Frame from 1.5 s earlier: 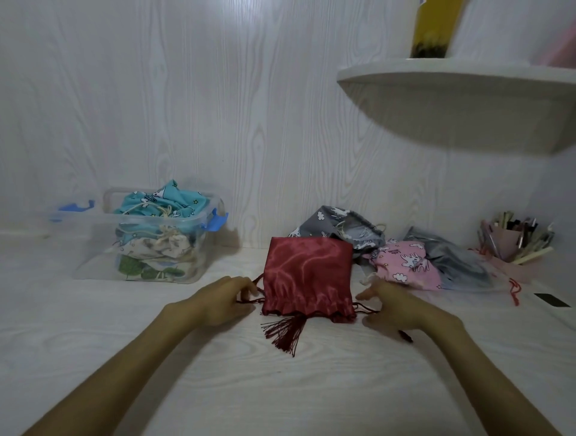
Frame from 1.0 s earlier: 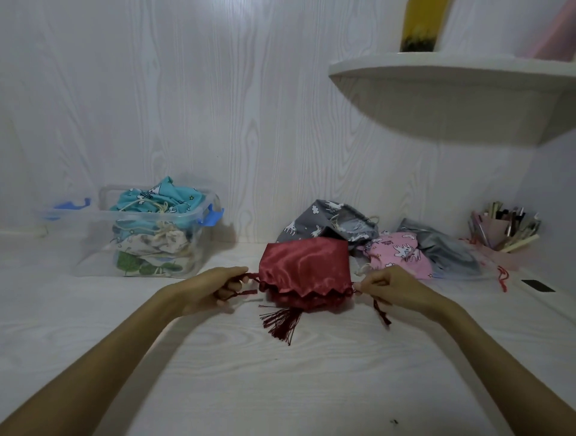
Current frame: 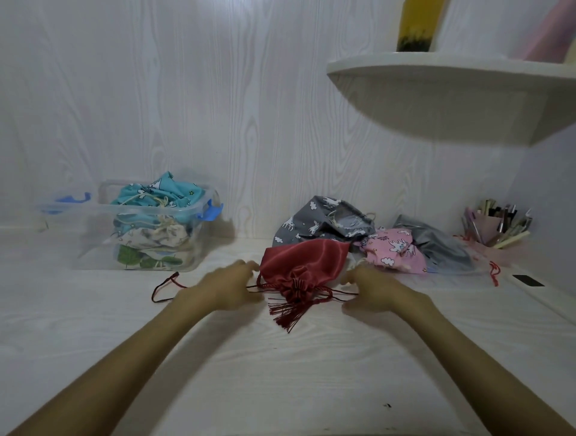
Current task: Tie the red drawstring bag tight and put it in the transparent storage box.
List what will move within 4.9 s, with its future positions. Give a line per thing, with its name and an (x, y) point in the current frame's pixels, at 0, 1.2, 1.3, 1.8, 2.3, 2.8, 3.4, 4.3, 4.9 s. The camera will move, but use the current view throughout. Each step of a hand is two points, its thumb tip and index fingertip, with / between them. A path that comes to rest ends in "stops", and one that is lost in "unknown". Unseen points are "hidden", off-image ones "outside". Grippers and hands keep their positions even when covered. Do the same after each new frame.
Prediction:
red satin drawstring bag: (302, 268) (304, 273) (301, 276) (292, 281) (291, 278) (288, 276) (291, 274) (300, 288) (310, 280)
left hand: (265, 293)/(261, 266) (260, 281)/(253, 299) (255, 286)/(242, 301) (274, 246)/(263, 262) (241, 243)/(243, 250) (258, 249)/(261, 230) (291, 254)/(292, 256) (308, 285)/(316, 288) (320, 266)/(314, 292)
right hand: (343, 304)/(335, 284) (343, 278)/(347, 295) (342, 289)/(346, 304) (275, 266)/(277, 262) (269, 263)/(269, 266) (281, 250)/(290, 254) (291, 240)/(284, 242) (319, 260)/(345, 268) (247, 212)/(245, 204)

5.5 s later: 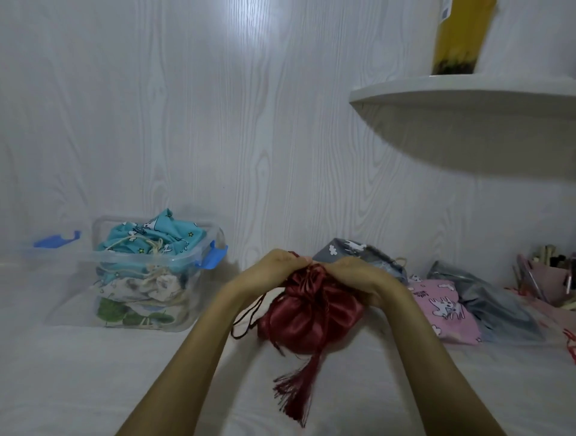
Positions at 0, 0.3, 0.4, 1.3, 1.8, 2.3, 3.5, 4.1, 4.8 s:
red satin drawstring bag: (311, 310) (302, 254) (302, 277) (302, 307) (296, 309) (295, 307) (302, 303) (301, 302) (296, 303)
left hand: (313, 256)/(309, 277) (302, 205)/(304, 232) (304, 236)/(295, 267) (305, 287)/(312, 282) (307, 289)/(313, 279) (298, 275)/(301, 267) (300, 271)/(302, 266) (295, 265)/(302, 262) (284, 254)/(298, 257)
right hand: (308, 260)/(312, 281) (322, 246)/(305, 218) (314, 259)/(298, 226) (332, 280)/(334, 314) (309, 291)/(298, 286) (303, 288)/(299, 291) (371, 261)/(374, 257) (304, 277)/(307, 284) (314, 316)/(315, 328)

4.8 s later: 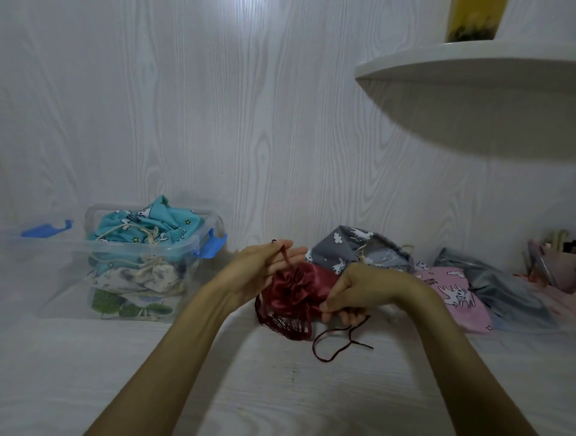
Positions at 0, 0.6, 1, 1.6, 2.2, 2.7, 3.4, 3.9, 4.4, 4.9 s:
red satin drawstring bag: (300, 292) (322, 324) (335, 328) (327, 321) (314, 300) (309, 314) (286, 306) (286, 316) (305, 285) (307, 290)
left hand: (287, 241)/(301, 244) (328, 322)/(330, 331) (340, 328)/(339, 345) (328, 297)/(339, 318) (308, 268)/(324, 285) (312, 273)/(317, 295) (303, 267)/(313, 263) (313, 283)/(315, 271) (309, 256)/(307, 251) (316, 257)/(313, 254)
right hand: (319, 306)/(320, 318) (333, 271)/(361, 294) (304, 233)/(286, 251) (319, 264)/(324, 281) (374, 251)/(377, 232) (321, 283)/(318, 285) (322, 277)/(346, 297) (310, 281)/(298, 283) (308, 263)/(303, 276) (318, 260)/(309, 262)

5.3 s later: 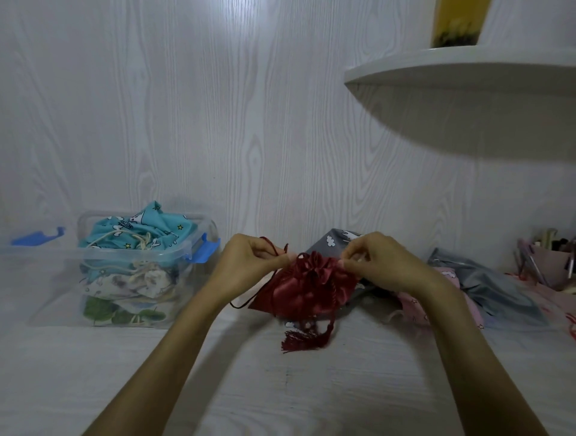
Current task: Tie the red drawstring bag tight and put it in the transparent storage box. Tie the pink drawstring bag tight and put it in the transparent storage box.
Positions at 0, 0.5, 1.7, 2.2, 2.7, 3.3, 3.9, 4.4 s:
red satin drawstring bag: (306, 288) (300, 293) (284, 336) (152, 144) (155, 228) (143, 254) (137, 230) (137, 230)
left hand: (296, 257)/(289, 261) (279, 265)/(271, 271) (279, 338)/(274, 327) (160, 144)/(169, 137) (138, 237)/(150, 232) (151, 239)/(152, 245) (259, 245)/(275, 225) (330, 307)/(330, 286)
right hand: (334, 264)/(338, 271) (312, 263)/(315, 276) (300, 330)/(311, 329) (171, 159)/(183, 143) (173, 234)/(163, 227) (161, 229)/(169, 254) (337, 287)/(330, 291) (426, 292)/(421, 281)

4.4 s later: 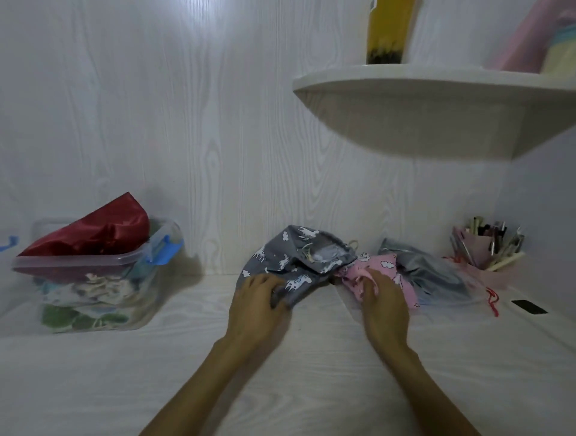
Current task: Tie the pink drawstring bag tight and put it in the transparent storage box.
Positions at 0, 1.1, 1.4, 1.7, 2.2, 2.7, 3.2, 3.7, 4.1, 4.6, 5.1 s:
pink unicorn drawstring bag: (380, 277) (252, 265) (251, 271) (243, 259) (249, 258) (262, 309) (272, 305) (243, 274) (246, 267) (245, 290) (249, 292)
left hand: (286, 297)/(287, 278) (244, 251)/(240, 253) (241, 252)/(242, 266) (211, 237)/(220, 246) (189, 216)/(202, 209) (204, 253)/(212, 253) (272, 321)/(262, 325) (222, 243)/(229, 251) (237, 232)/(247, 246) (236, 236)/(245, 232) (255, 269)/(271, 264)
right hand: (368, 277)/(366, 268) (269, 247)/(270, 251) (268, 246)/(272, 274) (273, 239)/(274, 255) (339, 220)/(341, 229) (285, 272)/(279, 271) (297, 351)/(303, 340) (270, 246)/(266, 261) (283, 228)/(277, 240) (252, 253)/(272, 266) (252, 253)/(262, 271)

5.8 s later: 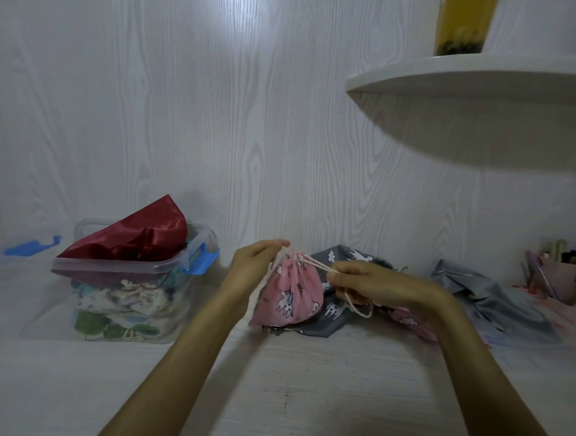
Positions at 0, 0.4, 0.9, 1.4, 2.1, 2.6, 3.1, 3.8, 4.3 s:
pink unicorn drawstring bag: (290, 293) (290, 296) (285, 311) (298, 348) (292, 338) (287, 320) (293, 330) (288, 319) (288, 314)
left hand: (280, 241)/(293, 241) (285, 228)/(300, 223) (293, 243)/(304, 244) (330, 303)/(331, 319) (315, 275)/(323, 299) (305, 265)/(309, 259) (307, 280)/(311, 268) (305, 262)/(302, 254) (294, 249)/(303, 248)
right hand: (323, 272)/(340, 289) (314, 286)/(324, 314) (348, 272)/(362, 287) (340, 240)/(348, 261) (323, 310)/(314, 309) (320, 260)/(312, 280) (308, 285)/(320, 298) (303, 267)/(296, 272) (325, 256)/(327, 263)

